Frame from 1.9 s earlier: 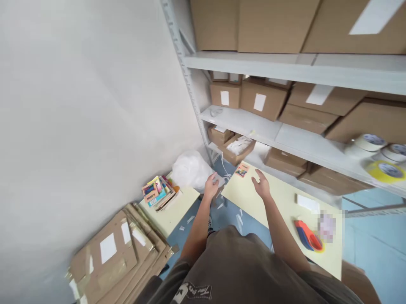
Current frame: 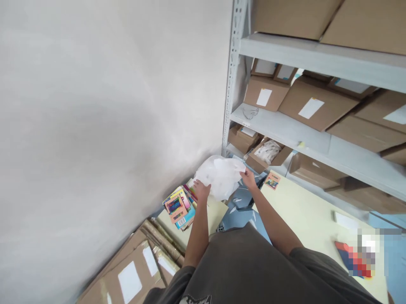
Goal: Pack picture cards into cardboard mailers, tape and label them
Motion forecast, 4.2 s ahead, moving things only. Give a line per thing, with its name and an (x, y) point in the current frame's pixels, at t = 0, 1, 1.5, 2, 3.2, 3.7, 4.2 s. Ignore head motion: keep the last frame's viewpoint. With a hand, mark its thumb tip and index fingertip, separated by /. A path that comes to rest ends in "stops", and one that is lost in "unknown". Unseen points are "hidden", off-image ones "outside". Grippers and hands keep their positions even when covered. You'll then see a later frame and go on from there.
orange picture card pack: (273, 180) (273, 180) (273, 180) (273, 180) (272, 177) (266, 177) (288, 194)
white foam wrap sheet: (223, 175) (321, 200) (311, 201) (295, 211) (300, 207) stops
right hand: (240, 172)/(238, 169) (365, 223)/(350, 211) (338, 214)/(333, 214) (320, 230)/(321, 232) (280, 191)/(281, 185) (266, 184)/(268, 179) (292, 199)/(293, 198)

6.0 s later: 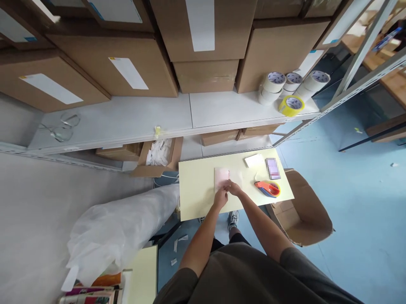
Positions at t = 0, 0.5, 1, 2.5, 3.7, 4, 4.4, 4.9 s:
orange picture card pack: (223, 177) (212, 178) (218, 177) hidden (185, 173) (191, 177) stops
white foam wrap sheet: (226, 177) (217, 180) (220, 179) hidden (185, 173) (191, 177) stops
left hand: (225, 194)/(228, 188) (211, 186)/(211, 186) (221, 184)/(217, 180) unknown
right hand: (226, 187)/(223, 182) (218, 193)/(214, 185) (227, 188)/(223, 183) (197, 179)/(196, 172) (228, 182)/(226, 170) (218, 190)/(213, 178) (192, 222)/(182, 212) outside

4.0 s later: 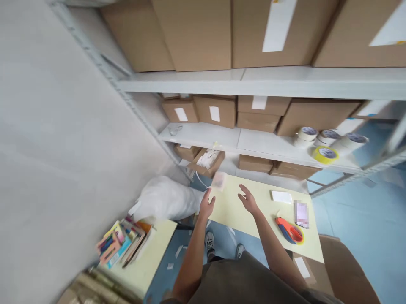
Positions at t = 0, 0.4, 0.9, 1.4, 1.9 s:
left hand: (215, 197)/(212, 189) (189, 220)/(185, 212) (119, 303)/(113, 295) outside outside
right hand: (238, 194)/(238, 185) (212, 206)/(208, 197) (148, 274)/(144, 264) outside outside

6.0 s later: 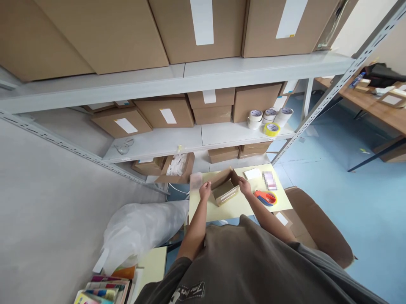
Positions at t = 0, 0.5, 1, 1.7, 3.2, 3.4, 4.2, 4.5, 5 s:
orange and blue tape dispenser: (265, 198) (265, 198) (265, 198) (265, 198) (265, 198) (265, 193) (252, 184) (230, 184) (232, 186)
right hand: (238, 181)/(237, 176) (235, 188)/(235, 183) (235, 190)/(236, 182) (234, 186)/(238, 183) (267, 186)/(266, 181) (267, 196)/(265, 193) (252, 189)/(253, 186) (232, 190)/(234, 184) (233, 192)/(235, 187)

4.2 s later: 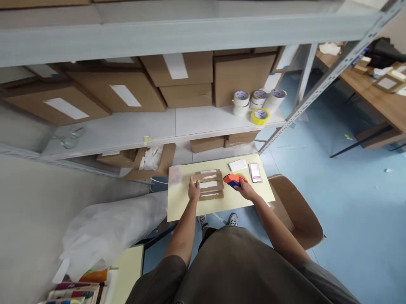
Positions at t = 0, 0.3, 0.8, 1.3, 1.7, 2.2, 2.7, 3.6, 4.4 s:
orange and blue tape dispenser: (234, 181) (209, 183) (212, 185) (211, 186) (211, 186) (212, 183) (217, 183) (214, 182) hidden
left hand: (198, 180)/(191, 176) (199, 181)/(192, 177) (194, 181)/(189, 177) (197, 174)/(201, 178) (195, 177)/(195, 176) (192, 177)/(193, 176) unknown
right hand: (235, 185)/(236, 182) (211, 189)/(214, 181) (213, 190)/(216, 184) (212, 191)/(214, 185) (211, 186)/(215, 185) (211, 184)/(217, 183) (216, 184)/(224, 183) (211, 182)/(219, 182) unknown

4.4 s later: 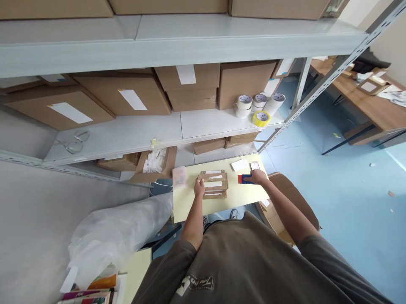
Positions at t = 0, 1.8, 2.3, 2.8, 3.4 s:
small cardboard mailer box: (214, 184) (216, 178) stops
left hand: (203, 179)/(201, 177) (207, 188)/(201, 181) (206, 184)/(200, 176) (209, 183)/(200, 175) (213, 187)/(205, 176)

